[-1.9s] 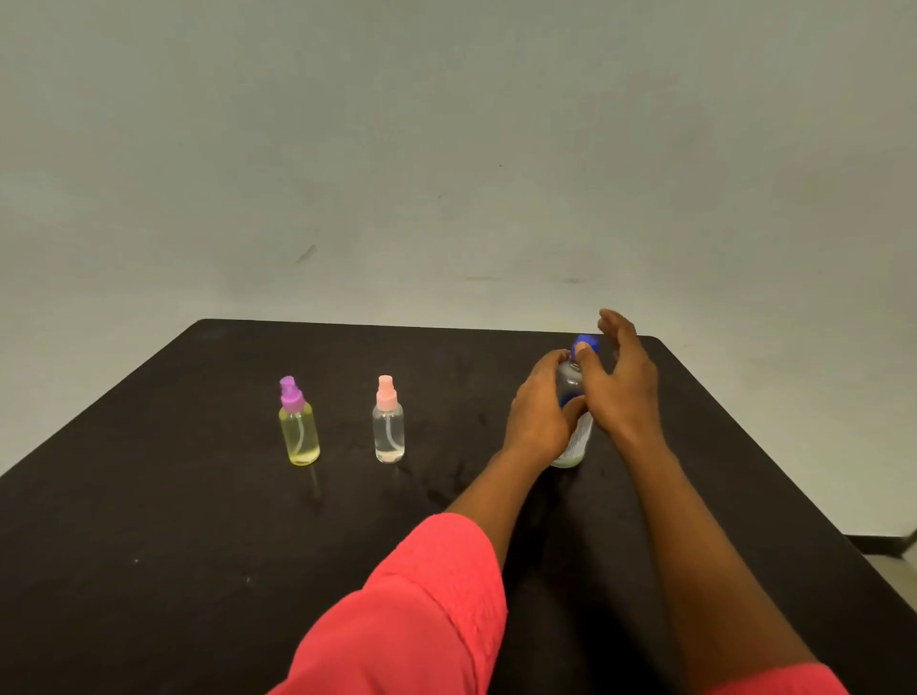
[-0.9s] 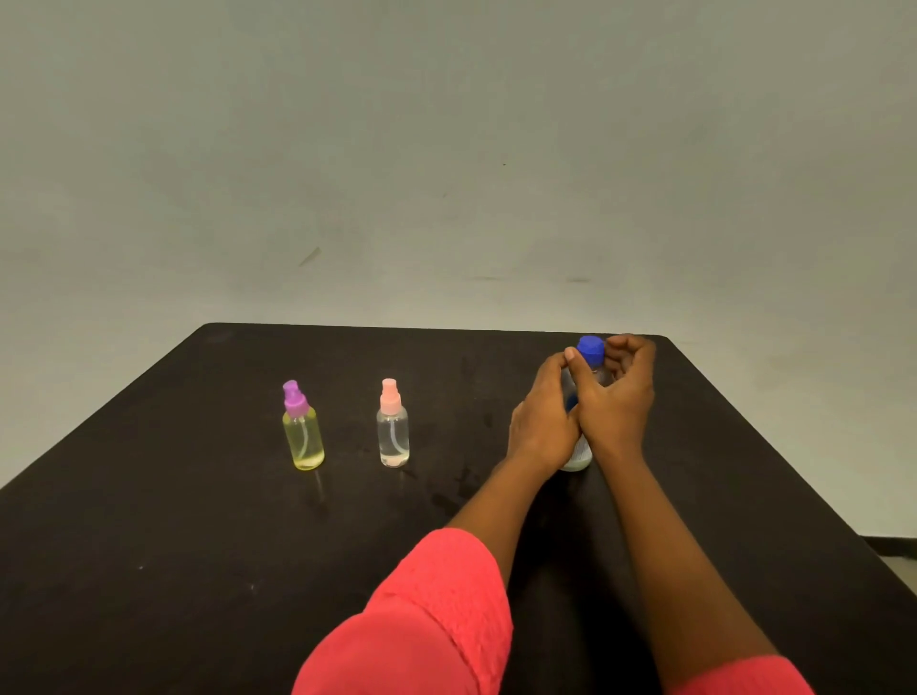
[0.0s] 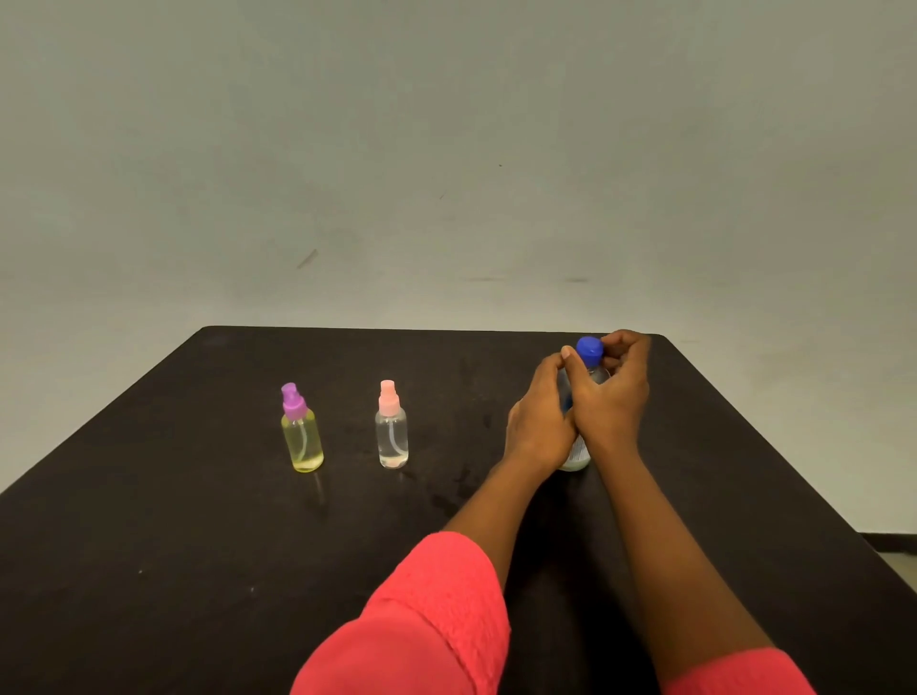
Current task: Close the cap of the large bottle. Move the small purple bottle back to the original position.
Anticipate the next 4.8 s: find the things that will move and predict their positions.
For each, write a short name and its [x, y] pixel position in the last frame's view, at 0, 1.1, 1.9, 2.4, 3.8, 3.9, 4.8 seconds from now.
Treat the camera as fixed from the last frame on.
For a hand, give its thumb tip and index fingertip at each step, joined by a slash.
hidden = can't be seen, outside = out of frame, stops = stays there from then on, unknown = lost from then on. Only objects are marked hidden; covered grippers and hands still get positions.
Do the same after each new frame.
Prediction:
large clear plastic bottle: [577, 411] [581, 408] [590, 408] [637, 409] stops
small pink-topped spray bottle: [391, 430] [391, 430] [391, 430] [391, 430] [525, 425] [537, 425] [566, 432]
blue bottle cap: [589, 350] [586, 348] [600, 350] [654, 352] stops
left hand: [581, 396]/[570, 357] [567, 418]/[568, 353] [573, 449]/[564, 363] [565, 467]/[567, 406] [535, 436]/[529, 398] [538, 441]/[520, 392] [308, 453]/[241, 432]
right hand: [568, 349]/[601, 342] [557, 412]/[585, 372] [562, 414]/[612, 381] [603, 409]/[677, 393] [519, 448]/[535, 411] [528, 443]/[547, 412] [532, 448]/[573, 409]

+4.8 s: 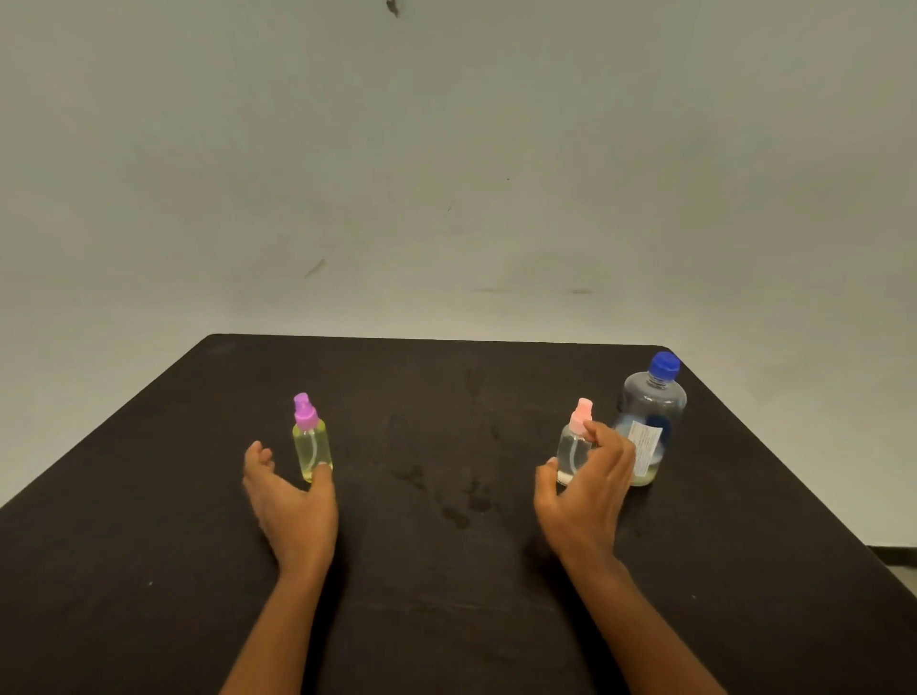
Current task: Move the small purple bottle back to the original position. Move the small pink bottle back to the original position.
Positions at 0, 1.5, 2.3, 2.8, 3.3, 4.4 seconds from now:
small purple-topped spray bottle: [311, 441] [421, 384] [417, 332] [413, 320] stops
left hand: [320, 463]/[253, 441] [417, 403]/[422, 368] [411, 349]/[412, 327] [409, 337]/[407, 325] [414, 342]/[397, 320] [433, 464]/[394, 436]
right hand: [544, 460]/[586, 421] [425, 405]/[423, 368] [425, 349]/[420, 334] [417, 336]/[419, 326] [423, 339]/[433, 325] [458, 462]/[458, 443]

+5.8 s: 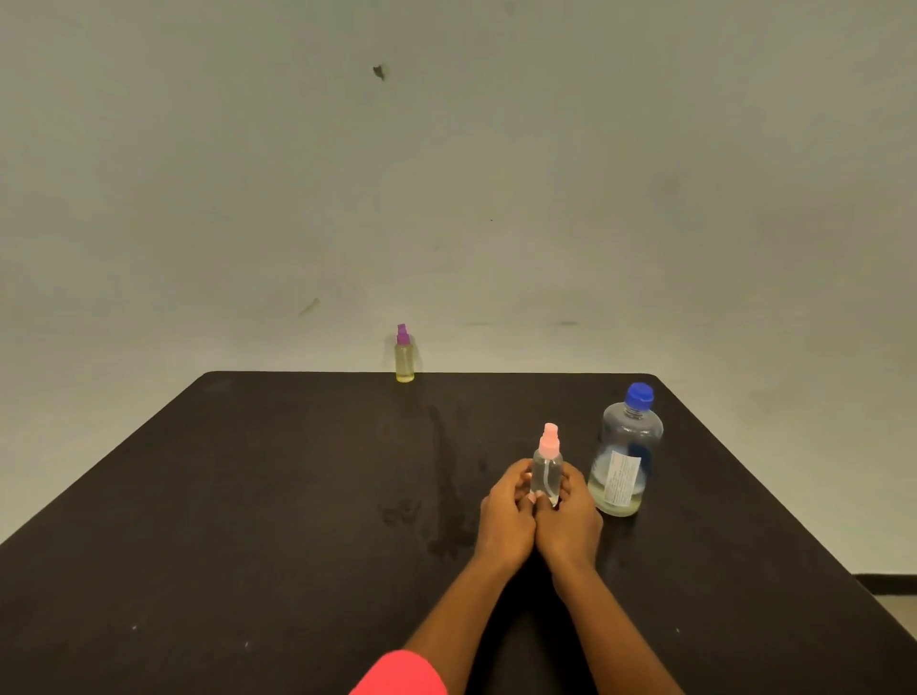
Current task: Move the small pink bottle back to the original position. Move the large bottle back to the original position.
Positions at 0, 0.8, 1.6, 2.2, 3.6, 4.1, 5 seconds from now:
large clear plastic bottle: [625, 456] [625, 456] [625, 456] [625, 456] [625, 456] [625, 456] [523, 387]
small pink-topped spray bottle: [546, 470] [459, 410] [444, 361] stops
blue bottle cap: [639, 396] [639, 396] [639, 396] [639, 396] [639, 396] [639, 396] [530, 340]
left hand: [525, 498]/[542, 465] [448, 432]/[454, 401] [439, 379]/[440, 358] [438, 381]/[445, 361] [468, 481]/[443, 467] [591, 488]/[580, 446] [504, 412]/[499, 382]
right hand: [542, 491]/[547, 462] [455, 429]/[459, 406] [443, 379]/[446, 364] [441, 374]/[454, 359] [521, 479]/[532, 457] [612, 481]/[678, 461] [506, 411]/[545, 390]

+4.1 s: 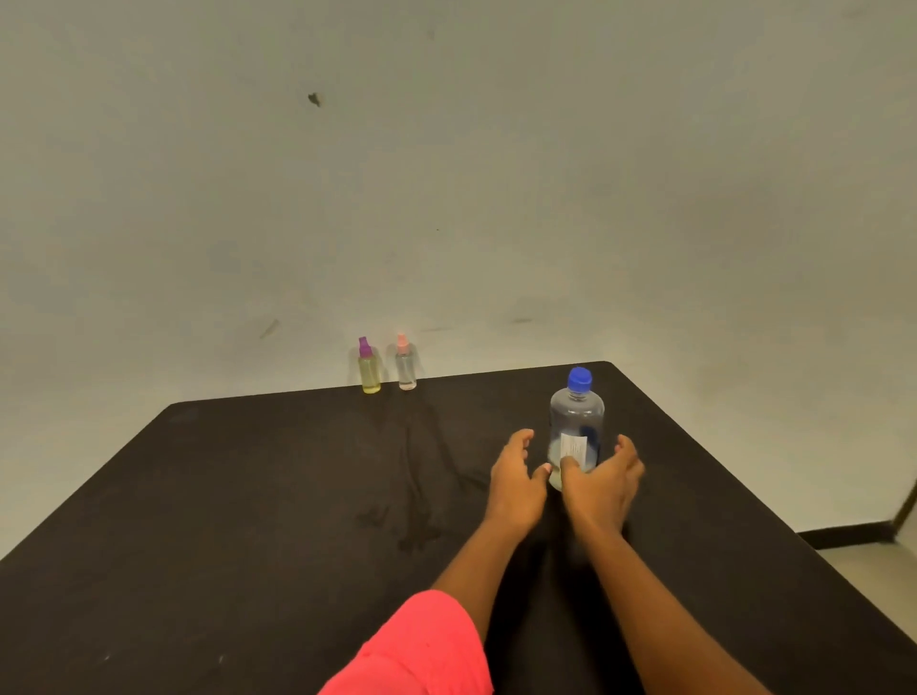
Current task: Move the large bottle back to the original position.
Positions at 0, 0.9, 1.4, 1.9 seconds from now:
large clear plastic bottle: [576, 433] [480, 385] [454, 360] [449, 355]
blue bottle cap: [580, 378] [480, 338] [451, 319] [445, 314]
left hand: [544, 470]/[532, 432] [462, 409]/[456, 382] [442, 377]/[437, 355] [438, 375]/[429, 355]
right hand: [564, 461]/[622, 436] [465, 409]/[500, 385] [442, 379]/[467, 358] [439, 375]/[463, 352]

